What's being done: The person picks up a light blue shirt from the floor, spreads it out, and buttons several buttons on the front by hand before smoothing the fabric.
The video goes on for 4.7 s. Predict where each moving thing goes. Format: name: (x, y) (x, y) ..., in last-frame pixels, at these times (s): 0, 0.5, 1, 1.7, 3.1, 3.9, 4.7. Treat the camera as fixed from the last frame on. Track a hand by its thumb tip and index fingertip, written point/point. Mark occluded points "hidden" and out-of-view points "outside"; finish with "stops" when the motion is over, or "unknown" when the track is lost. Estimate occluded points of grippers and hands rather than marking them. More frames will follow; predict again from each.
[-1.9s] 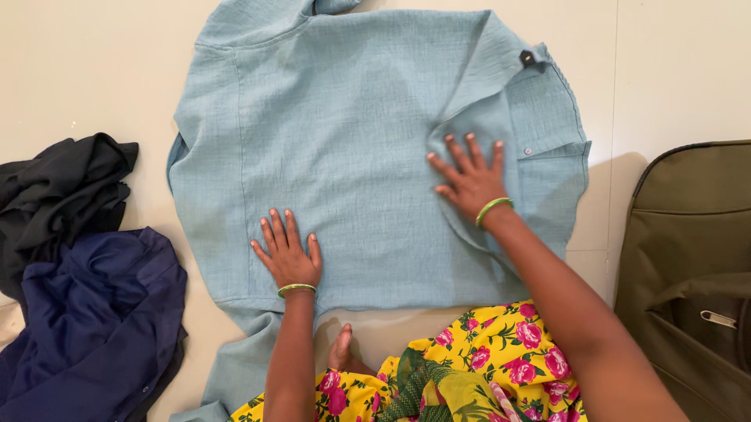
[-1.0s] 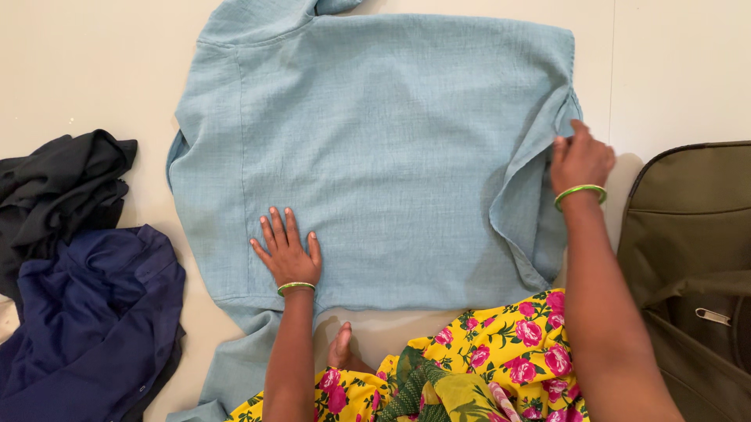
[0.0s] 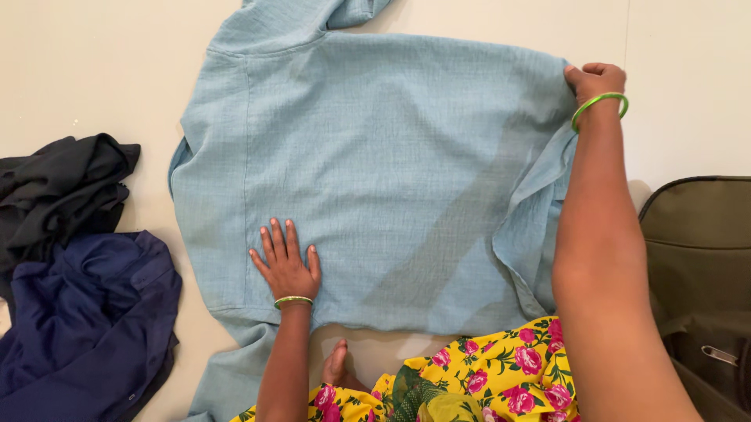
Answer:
light blue shirt: (375, 182) (373, 178) (373, 174) (362, 168) stops
right hand: (568, 66)/(594, 58) (553, 96)/(565, 63) (601, 25)/(631, 1) (472, 192)/(476, 156) (547, 158)/(559, 140) (555, 169)/(579, 142) (591, 150)/(599, 154)

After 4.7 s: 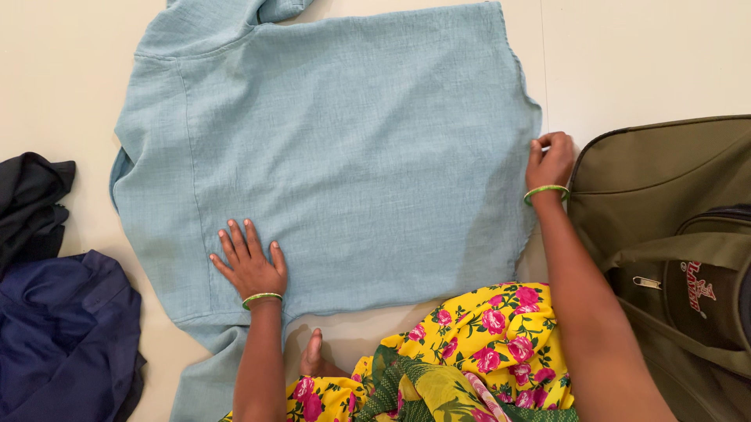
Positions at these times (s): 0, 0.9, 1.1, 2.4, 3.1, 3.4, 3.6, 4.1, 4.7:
light blue shirt: (323, 164) (323, 162) (322, 162) (320, 160) (320, 156) (319, 154) (319, 154) (341, 144) (354, 175)
left hand: (272, 243)/(245, 220) (274, 243)/(247, 220) (275, 243)/(246, 220) (272, 241)/(244, 219) (270, 238)/(242, 217) (269, 237)/(240, 216) (268, 238)/(239, 216) (271, 232)/(240, 209) (349, 206)/(333, 175)
right hand: (534, 142)/(541, 145) (528, 139)/(540, 140) (527, 136)/(540, 136) (433, 192)/(437, 152) (512, 207)/(545, 184) (508, 211)/(514, 200) (510, 215)/(516, 191) (534, 225)/(556, 201) (362, 218)/(359, 181)

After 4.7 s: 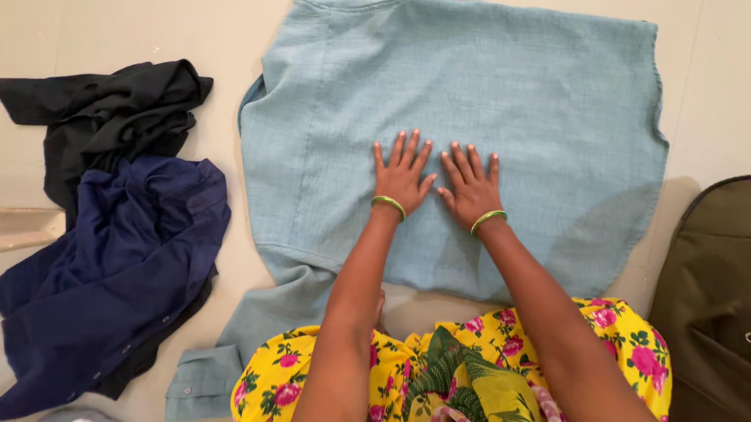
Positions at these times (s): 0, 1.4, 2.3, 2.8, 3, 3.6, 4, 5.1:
light blue shirt: (444, 147) (416, 114) (410, 108) (405, 108) (403, 106) (411, 112) (415, 125) (421, 175)
left hand: (431, 175)/(425, 141) (251, 16)/(239, 10) (352, 58)/(343, 17) (384, 76)/(375, 34) (338, 50)/(325, 9) (403, 134)/(396, 97) (274, 163)/(257, 131) (278, 256)/(257, 217)
right hand: (439, 191)/(446, 155) (456, 123)/(463, 96) (453, 121)/(459, 93) (450, 121)/(456, 94) (448, 122)/(455, 95) (450, 122)/(456, 94) (527, 158)/(545, 127) (571, 287)/(589, 233)

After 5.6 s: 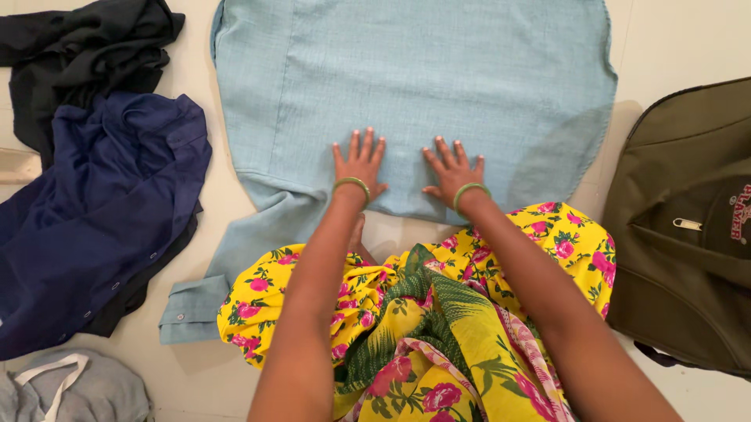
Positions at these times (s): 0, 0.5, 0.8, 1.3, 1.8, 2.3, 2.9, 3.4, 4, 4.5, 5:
light blue shirt: (411, 88) (409, 83) (414, 85) (407, 84) (401, 82) (391, 76) (405, 74) (410, 69) stops
left hand: (385, 187)/(380, 136) (330, 204)/(291, 151) (340, 206)/(296, 157) (374, 189)/(365, 159) (293, 201)/(279, 183) (410, 153)/(416, 129) (318, 167)/(313, 121) (360, 160)/(378, 131) (271, 183)/(268, 153) (301, 149)/(299, 122) (281, 170)/(270, 141)
right hand: (426, 193)/(426, 148) (521, 215)/(523, 155) (543, 206)/(533, 151) (466, 199)/(448, 164) (506, 186)/(506, 168) (448, 166)/(450, 131) (533, 152)/(547, 112) (424, 167)/(421, 132) (542, 162)/(532, 127) (468, 178)/(461, 147) (553, 161)/(524, 137)

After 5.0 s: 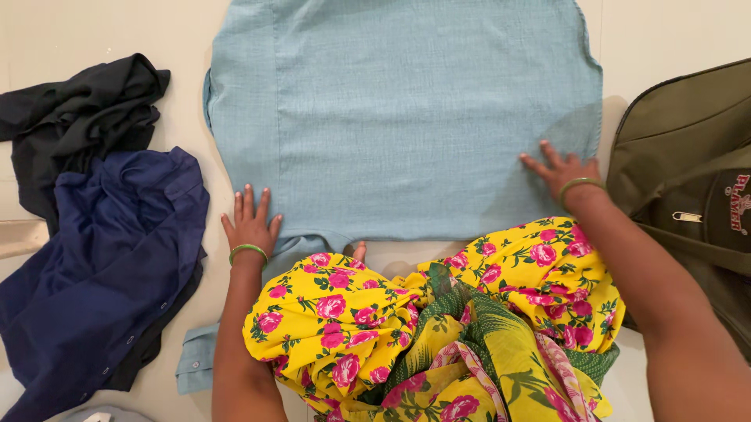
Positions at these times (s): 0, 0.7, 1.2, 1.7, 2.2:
left hand: (279, 218)/(265, 189) (279, 278)/(239, 262) (306, 295)/(289, 272) (282, 292)/(270, 276) (246, 242)/(236, 227)
right hand: (554, 179)/(521, 157) (508, 231)/(513, 217) (513, 224)/(506, 210) (511, 236)/(507, 215) (538, 195)/(528, 186)

